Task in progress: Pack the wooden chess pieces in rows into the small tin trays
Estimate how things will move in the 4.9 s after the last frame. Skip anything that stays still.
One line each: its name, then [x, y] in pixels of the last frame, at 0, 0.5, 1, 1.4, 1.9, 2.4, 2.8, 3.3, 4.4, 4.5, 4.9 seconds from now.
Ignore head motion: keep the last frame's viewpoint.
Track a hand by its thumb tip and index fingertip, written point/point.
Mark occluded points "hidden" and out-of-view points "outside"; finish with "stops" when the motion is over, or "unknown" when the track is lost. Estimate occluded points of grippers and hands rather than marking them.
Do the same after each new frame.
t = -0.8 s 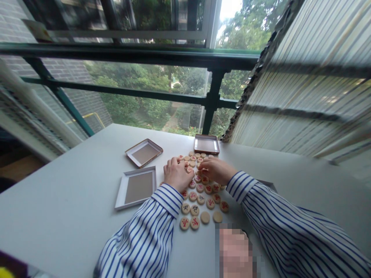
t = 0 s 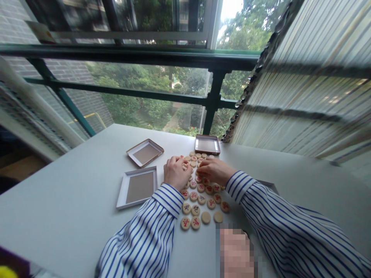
round wooden chess piece with black character: hidden hidden hidden hidden [220, 166] [220, 166] [220, 166] [219, 166] [223, 161] [224, 161] [230, 164]
left hand: [188, 164]/[187, 164] [192, 168]/[193, 163] [200, 168]/[199, 164] [198, 171]/[197, 166] [200, 170]/[197, 169] [200, 171]/[195, 169] [200, 171]/[195, 170] [205, 157]/[202, 157] [207, 158]/[204, 158] [210, 159]/[208, 158] [232, 168]/[227, 162]
right hand: [200, 175]/[198, 175] [198, 167]/[198, 170] [199, 164]/[196, 164] [210, 159]/[207, 160] [224, 161]/[220, 161] [224, 165]/[222, 165] [221, 168]/[217, 166] [221, 168]/[217, 167] [224, 162]/[219, 159] [225, 163]/[220, 160] [232, 166]/[229, 163]

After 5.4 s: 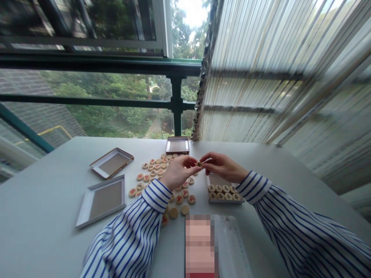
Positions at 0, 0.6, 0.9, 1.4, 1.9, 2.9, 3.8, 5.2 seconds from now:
round wooden chess piece with black character: [199, 164] [206, 172] [212, 173] [215, 178] [219, 176] [232, 177] [230, 180] [231, 181]
left hand: [203, 168]/[200, 165] [211, 175]/[207, 174] [213, 175]/[213, 176] [214, 175]/[216, 174] [217, 173]/[216, 174] [209, 182]/[210, 178] [209, 185]/[211, 181] [208, 186]/[211, 181]
right hand: [203, 166]/[201, 164] [210, 175]/[206, 174] [215, 179]/[210, 176] [220, 180]/[214, 177] [222, 181]/[216, 175] [234, 180]/[231, 179] [231, 182]/[229, 180] [234, 180]/[229, 181]

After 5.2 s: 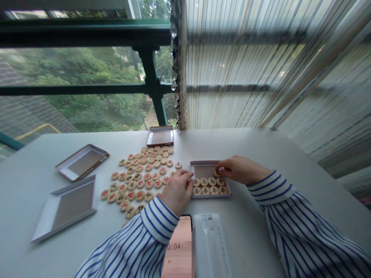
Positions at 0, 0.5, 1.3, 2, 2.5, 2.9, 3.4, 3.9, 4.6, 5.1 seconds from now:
left hand: [192, 180]/[195, 174] [192, 180]/[195, 174] [192, 180]/[195, 174] [192, 180]/[196, 175] [184, 174]/[186, 167] [147, 172]/[148, 168] [127, 173]/[130, 172] [133, 176]/[135, 174] [175, 174]/[173, 169] [174, 176]/[171, 175]
right hand: [221, 172]/[216, 172] [222, 172]/[217, 173] [222, 172]/[217, 173] [221, 170]/[217, 169] [222, 166]/[217, 164] [225, 176]/[217, 171] [215, 191]/[208, 184] [214, 191]/[209, 186] [209, 169]/[205, 167] [206, 166]/[202, 164]

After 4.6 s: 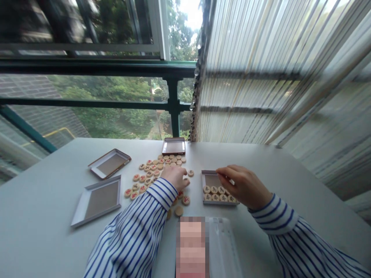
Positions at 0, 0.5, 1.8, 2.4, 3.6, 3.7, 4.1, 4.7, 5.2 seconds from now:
round wooden chess piece with black character: [186, 180] [186, 180] [208, 175] [211, 177] [211, 176] [211, 176] [212, 178] [212, 170] [211, 170]
left hand: [189, 180]/[186, 176] [188, 183]/[184, 181] [209, 181]/[207, 175] [213, 184]/[209, 172] [209, 175]/[208, 170] [209, 176]/[208, 171] [211, 176]/[210, 172] [213, 177]/[212, 171] [210, 172]/[210, 169]
right hand: [221, 177]/[217, 175] [218, 174]/[214, 173] [215, 175]/[214, 177] [214, 176]/[212, 177] [216, 175]/[213, 177] [215, 175]/[213, 176] [215, 177]/[212, 178] [217, 170]/[212, 167] [216, 174]/[210, 168]

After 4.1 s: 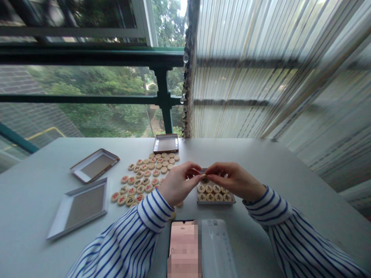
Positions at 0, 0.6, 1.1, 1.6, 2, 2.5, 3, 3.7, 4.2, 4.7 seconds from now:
round wooden chess piece with black character: [205, 178] [205, 169] [204, 169] [205, 170] [206, 173] [206, 174] [214, 172] [214, 179] stops
left hand: [204, 176]/[203, 171] [206, 177]/[205, 170] [203, 172]/[204, 168] [202, 172]/[205, 169] [204, 173]/[208, 170] [205, 174]/[208, 170] [198, 182]/[199, 175] [198, 186]/[201, 177] stops
right hand: [209, 177]/[205, 177] [210, 170]/[205, 166] [209, 173]/[202, 166] [209, 177]/[204, 170] [208, 180]/[204, 173] [208, 180]/[204, 173] [218, 176]/[215, 173] [215, 180]/[214, 179] stops

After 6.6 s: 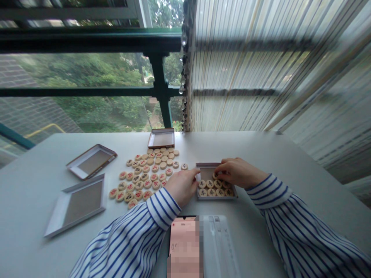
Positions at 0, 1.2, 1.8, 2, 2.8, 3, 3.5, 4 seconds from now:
left hand: [198, 182]/[202, 173] [191, 171]/[193, 164] [193, 175]/[195, 167] [193, 175]/[195, 167] [177, 157]/[177, 158] [174, 155]/[174, 156] [156, 169]/[157, 168] [142, 180]/[145, 179]
right hand: [219, 176]/[215, 175] [221, 175]/[215, 174] [221, 176]/[215, 175] [221, 176]/[215, 175] [221, 162]/[218, 164] [220, 162]/[216, 163] [218, 164]/[214, 163] [208, 175]/[203, 173]

